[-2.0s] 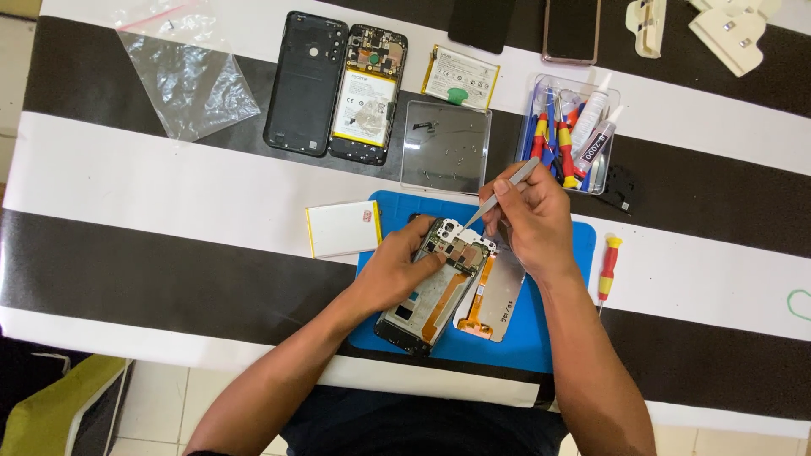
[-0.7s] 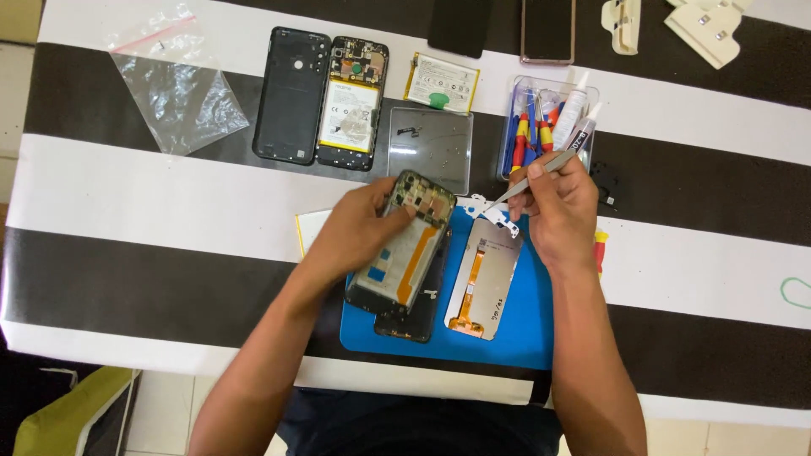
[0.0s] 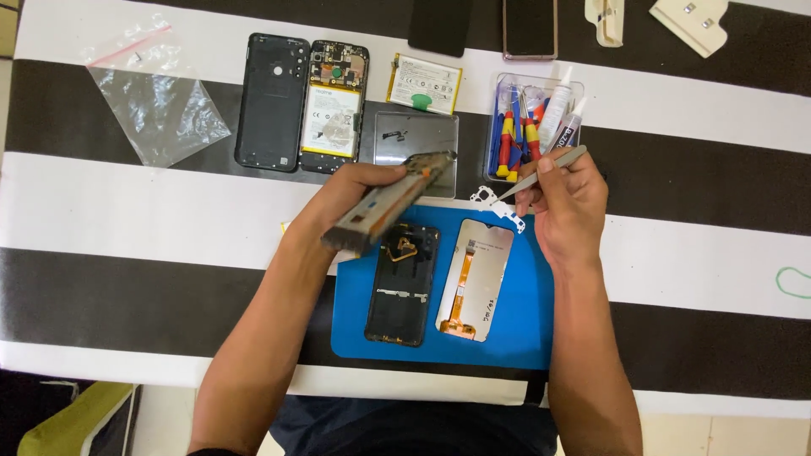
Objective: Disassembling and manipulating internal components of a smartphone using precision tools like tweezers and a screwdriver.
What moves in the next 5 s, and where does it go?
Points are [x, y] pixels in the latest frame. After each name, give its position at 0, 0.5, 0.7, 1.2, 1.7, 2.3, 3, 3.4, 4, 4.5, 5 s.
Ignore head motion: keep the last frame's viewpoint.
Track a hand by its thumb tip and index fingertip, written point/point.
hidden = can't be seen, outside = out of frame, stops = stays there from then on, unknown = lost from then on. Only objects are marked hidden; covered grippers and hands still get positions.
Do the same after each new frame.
phone chassis with circuit board and orange flex cable: [390, 203] [370, 266] [381, 283] [389, 291] [392, 293] [393, 290] [394, 291] [393, 292] [393, 290] [394, 289] [400, 259]
metal tweezers: [541, 172] [535, 156] [525, 139] [447, 163] hidden hidden [443, 151] [443, 152] [453, 150] [513, 141] [552, 176]
small silver metal bracket: [498, 208] [483, 181] [471, 163] [412, 150] [414, 135] [414, 135] [418, 131] [418, 140] [424, 137] [451, 138] [486, 174]
left hand: [402, 173]/[406, 183] [386, 227]/[404, 228] [397, 249]/[410, 251] [409, 258]/[424, 261] [411, 259]/[431, 257] [410, 259]/[431, 255] [411, 261]/[432, 257] [410, 263]/[432, 255] [411, 260]/[431, 256] [412, 258]/[430, 252] [400, 233]/[409, 218]
right hand: [544, 159]/[542, 161] [540, 141]/[539, 142] [530, 127]/[532, 127] [421, 173]/[427, 171] [414, 192]/[413, 183] [414, 170]/[416, 168] [432, 156]/[438, 163] [432, 167]/[437, 171] [446, 166]/[446, 163] [523, 131]/[532, 134] [562, 165]/[566, 170]

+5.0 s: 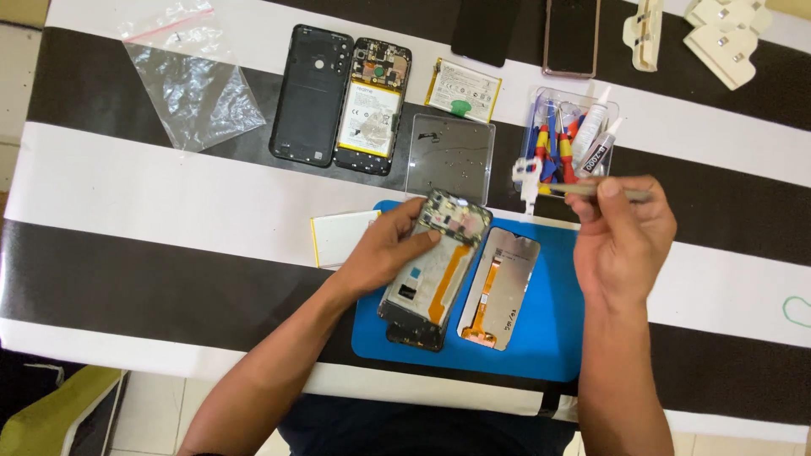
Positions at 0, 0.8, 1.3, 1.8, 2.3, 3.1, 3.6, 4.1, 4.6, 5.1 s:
phone chassis with circuit board and orange flex cable: [435, 262] [412, 235] [392, 219] [392, 222] [406, 225] [403, 224] [403, 224] [392, 216] stops
metal tweezers: [596, 191] [516, 286] [488, 288] [498, 303] [493, 323] [467, 328] [473, 321] [503, 174] [447, 335] [437, 339]
small silver metal bracket: [528, 184] [478, 324] [449, 334] [430, 335] [433, 332] [425, 341] stops
left hand: [439, 236]/[445, 221] [406, 206]/[415, 183] [382, 192]/[391, 162] [382, 193]/[390, 165] [396, 198]/[403, 169] [393, 195]/[401, 169] [393, 197]/[400, 170] [380, 188]/[386, 159] [385, 188]/[389, 160] [387, 191]/[393, 164]
right hand: [608, 182]/[610, 187] [516, 284]/[517, 275] [483, 285]/[484, 280] [490, 303]/[493, 296] [482, 316]/[490, 315] [439, 316]/[445, 313] [450, 315]/[457, 314] [482, 169]/[487, 166] [423, 332]/[430, 324] [414, 330]/[421, 326]

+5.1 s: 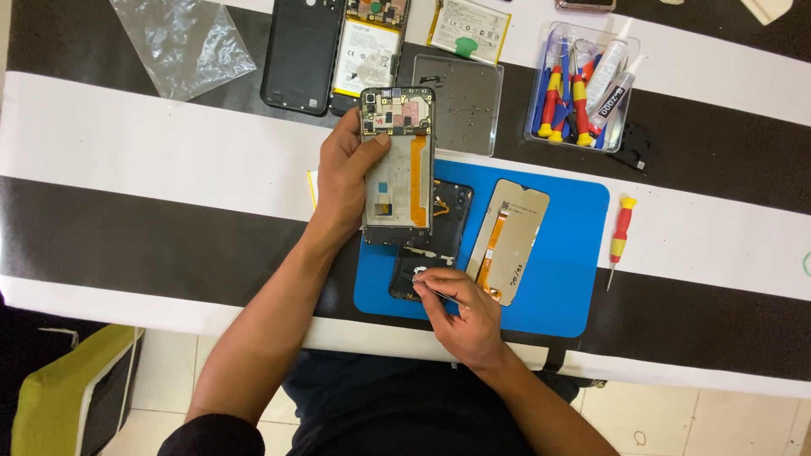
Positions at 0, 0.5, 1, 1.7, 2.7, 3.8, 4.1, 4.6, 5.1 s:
phone chassis with circuit board and orange flex cable: [397, 167] [397, 166] [399, 167] [396, 166] [396, 168] [451, 225] stops
metal tweezers: [441, 293] [443, 291] [463, 281] [461, 282] [582, 196] [575, 239] [577, 238] [559, 247] [551, 243]
left hand: [386, 134]/[392, 108] [386, 134]/[393, 107] [387, 134]/[393, 104] [385, 133]/[389, 102] [382, 137]/[384, 112] [445, 204]/[458, 183] [451, 208]/[463, 190] stops
right hand: [417, 284]/[424, 280] [423, 286]/[430, 283] [429, 274]/[438, 270] [436, 273]/[441, 271] [537, 186]/[551, 181] [551, 223]/[568, 223] [556, 223]/[572, 223] [536, 233]/[551, 233] [530, 231]/[541, 232]

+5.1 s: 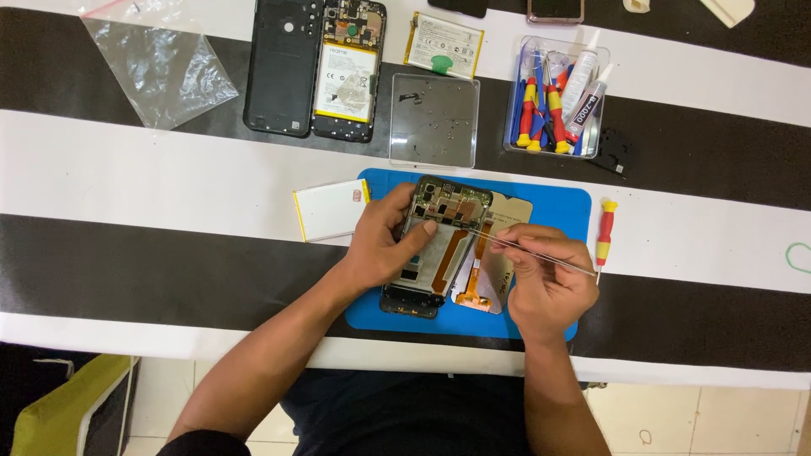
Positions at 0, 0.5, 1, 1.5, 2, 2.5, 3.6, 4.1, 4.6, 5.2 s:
phone chassis with circuit board and orange flex cable: [438, 241] [439, 241] [438, 242] [438, 238] [424, 224] stops
metal tweezers: [532, 252] [533, 252] [531, 253] [527, 249] [574, 239] [550, 247] [546, 252] [545, 229] [538, 248] [521, 239]
left hand: [429, 221]/[440, 204] [428, 221]/[441, 205] [430, 220]/[442, 204] [431, 220]/[443, 202] [413, 199]/[420, 181] [416, 198]/[426, 183] [427, 199]/[430, 189] [424, 199]/[428, 194] [415, 198]/[416, 199] [410, 203]/[406, 210]
right hand: [511, 241]/[522, 242] [515, 239]/[524, 242] [510, 243]/[520, 246] [511, 239]/[521, 242] [554, 228]/[565, 228] [533, 253]/[544, 233] [524, 249]/[528, 239] [538, 229]/[547, 217] [524, 239]/[545, 239] [512, 232]/[529, 232]

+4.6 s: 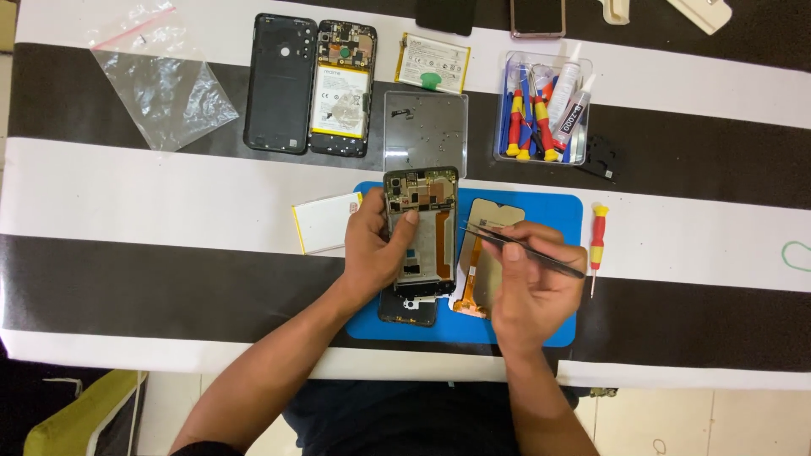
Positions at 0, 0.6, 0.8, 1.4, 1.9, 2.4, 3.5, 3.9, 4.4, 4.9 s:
metal tweezers: [526, 251] [510, 243] [508, 245] [511, 237] [513, 232] [507, 232] [510, 233] [520, 234] [520, 239] [508, 246]
left hand: [407, 207]/[408, 208] [403, 212]/[399, 219] [401, 212]/[400, 215] [402, 218]/[398, 219] [410, 219]/[400, 231] [414, 224]/[400, 235] [402, 215]/[401, 215] [406, 228]/[402, 228] [405, 227]/[397, 235] [408, 219]/[397, 231]
right hand: [512, 243]/[533, 242] [501, 237]/[517, 236] [499, 239]/[516, 241] [505, 233]/[524, 230] [506, 226]/[525, 223] [500, 225]/[521, 224] [502, 228]/[524, 225] [512, 229]/[534, 228] [510, 233]/[534, 235] [496, 240]/[520, 244]

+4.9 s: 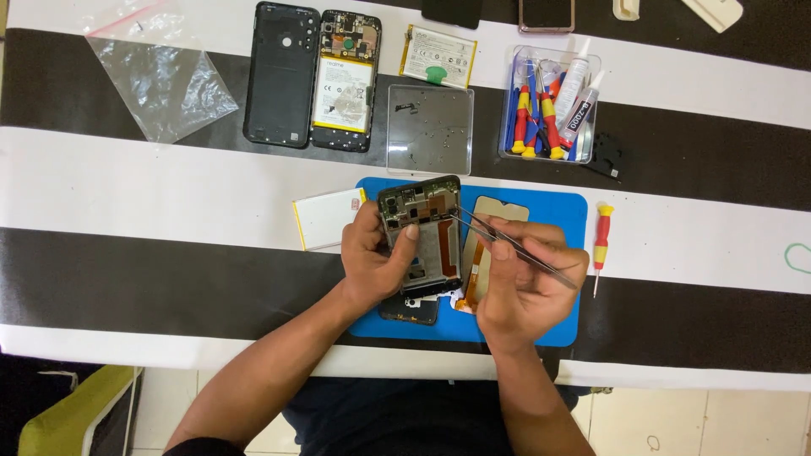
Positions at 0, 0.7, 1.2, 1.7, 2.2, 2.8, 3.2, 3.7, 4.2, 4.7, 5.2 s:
phone chassis with circuit board and orange flex cable: [423, 237] [420, 231] [420, 230] [421, 229] [423, 226] [438, 239] [446, 257] [435, 253] [446, 246] [419, 219] [416, 221]
metal tweezers: [514, 247] [502, 255] [492, 254] [496, 247] [501, 242] [507, 267] [537, 268] [527, 257] [546, 249] [521, 249] [508, 241]
left hand: [412, 218]/[401, 230] [403, 217]/[395, 218] [403, 220]/[398, 212] [406, 217]/[399, 208] [410, 208]/[404, 203] [429, 223]/[420, 218] [435, 236]/[442, 205] [438, 236]/[442, 196] [445, 268]/[464, 256] [454, 258]/[469, 252] [455, 261]/[466, 253]
right hand: [503, 241]/[527, 245] [491, 244]/[507, 253] [487, 248]/[500, 258] [494, 243]/[506, 249] [496, 240]/[511, 249] [495, 262]/[516, 269] [524, 271]/[551, 269] [517, 255]/[539, 256] [554, 240]/[550, 214] [499, 254]/[491, 254] [488, 250]/[485, 252]

